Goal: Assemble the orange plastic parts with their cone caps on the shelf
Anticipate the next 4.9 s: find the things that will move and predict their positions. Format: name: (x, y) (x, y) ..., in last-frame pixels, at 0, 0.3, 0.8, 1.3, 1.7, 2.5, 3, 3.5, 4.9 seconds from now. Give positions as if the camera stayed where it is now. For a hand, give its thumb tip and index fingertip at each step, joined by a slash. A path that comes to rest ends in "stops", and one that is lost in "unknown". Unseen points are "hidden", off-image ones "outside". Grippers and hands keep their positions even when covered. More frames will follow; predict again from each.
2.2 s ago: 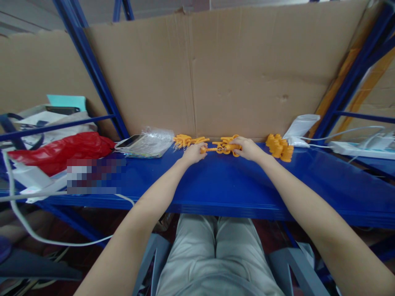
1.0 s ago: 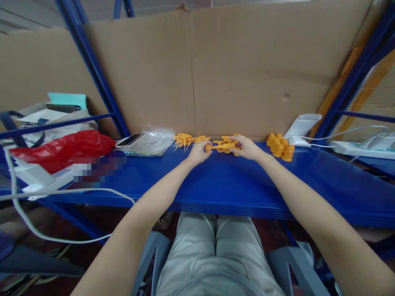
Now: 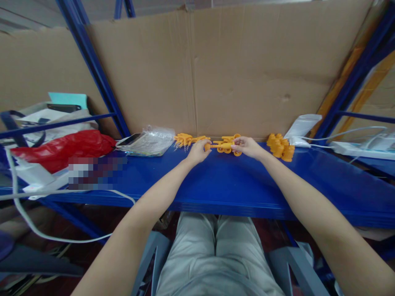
right hand: (228, 147)/(231, 144) (228, 147)/(230, 143) (228, 146)/(232, 145) (228, 140)/(232, 147) (227, 142)/(228, 147) (230, 142)/(231, 153) (231, 142)/(230, 148) (231, 140)/(233, 151) (228, 145)/(232, 152)

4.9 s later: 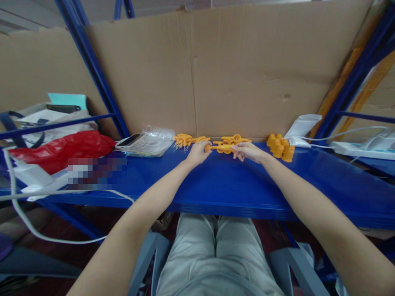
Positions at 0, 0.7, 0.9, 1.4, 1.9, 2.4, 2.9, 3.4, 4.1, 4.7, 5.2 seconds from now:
orange plastic stem part with spring: (212, 147) (212, 146) (213, 146) (211, 147) (212, 147) (213, 147) (211, 146) (204, 140) (221, 135) (217, 140) hidden
orange cone cap: (226, 147) (227, 145) (227, 146) (225, 146) (226, 146) (226, 147) (225, 145) (212, 149) (220, 147) stops
left hand: (209, 151)/(212, 146) (210, 150)/(212, 146) (210, 150)/(212, 145) (208, 150)/(211, 145) (209, 150)/(212, 145) (209, 150)/(212, 146) (208, 150)/(210, 145) (199, 143)/(205, 139) (218, 139)/(222, 139) (217, 138)/(220, 131) unknown
right hand: (228, 145)/(232, 152) (229, 148)/(229, 144) (229, 147)/(228, 147) (230, 153)/(228, 143) (229, 151)/(228, 145) (227, 150)/(228, 147) (229, 155)/(227, 145) (248, 147)/(245, 146) stops

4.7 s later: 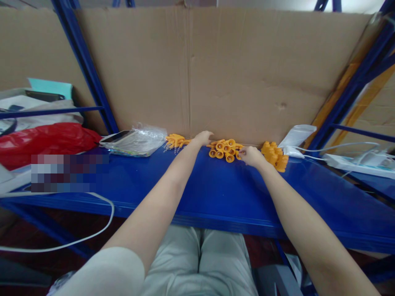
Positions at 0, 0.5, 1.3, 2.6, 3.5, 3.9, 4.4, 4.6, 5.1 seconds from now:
orange cone cap: hidden hidden hidden hidden hidden hidden (268, 162) (260, 162) (253, 159)
right hand: (240, 155)/(237, 154) (240, 155)/(237, 154) (240, 155)/(237, 155) (239, 156)/(237, 155) (239, 156)/(237, 156) (251, 147)/(249, 147) (263, 157)/(267, 152) (254, 159)/(256, 153) (247, 165)/(250, 162)

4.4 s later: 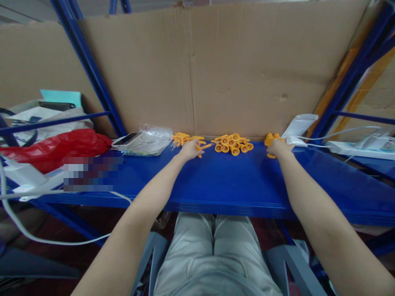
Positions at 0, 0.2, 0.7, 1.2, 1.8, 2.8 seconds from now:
orange cone cap: (272, 153) (263, 154) (257, 151) (253, 148) (244, 139) (228, 146)
right hand: (266, 149)/(270, 144) (257, 151)/(260, 145) (251, 157)/(254, 154) (254, 155)/(252, 151) (244, 144)/(240, 138) (229, 149)/(227, 141)

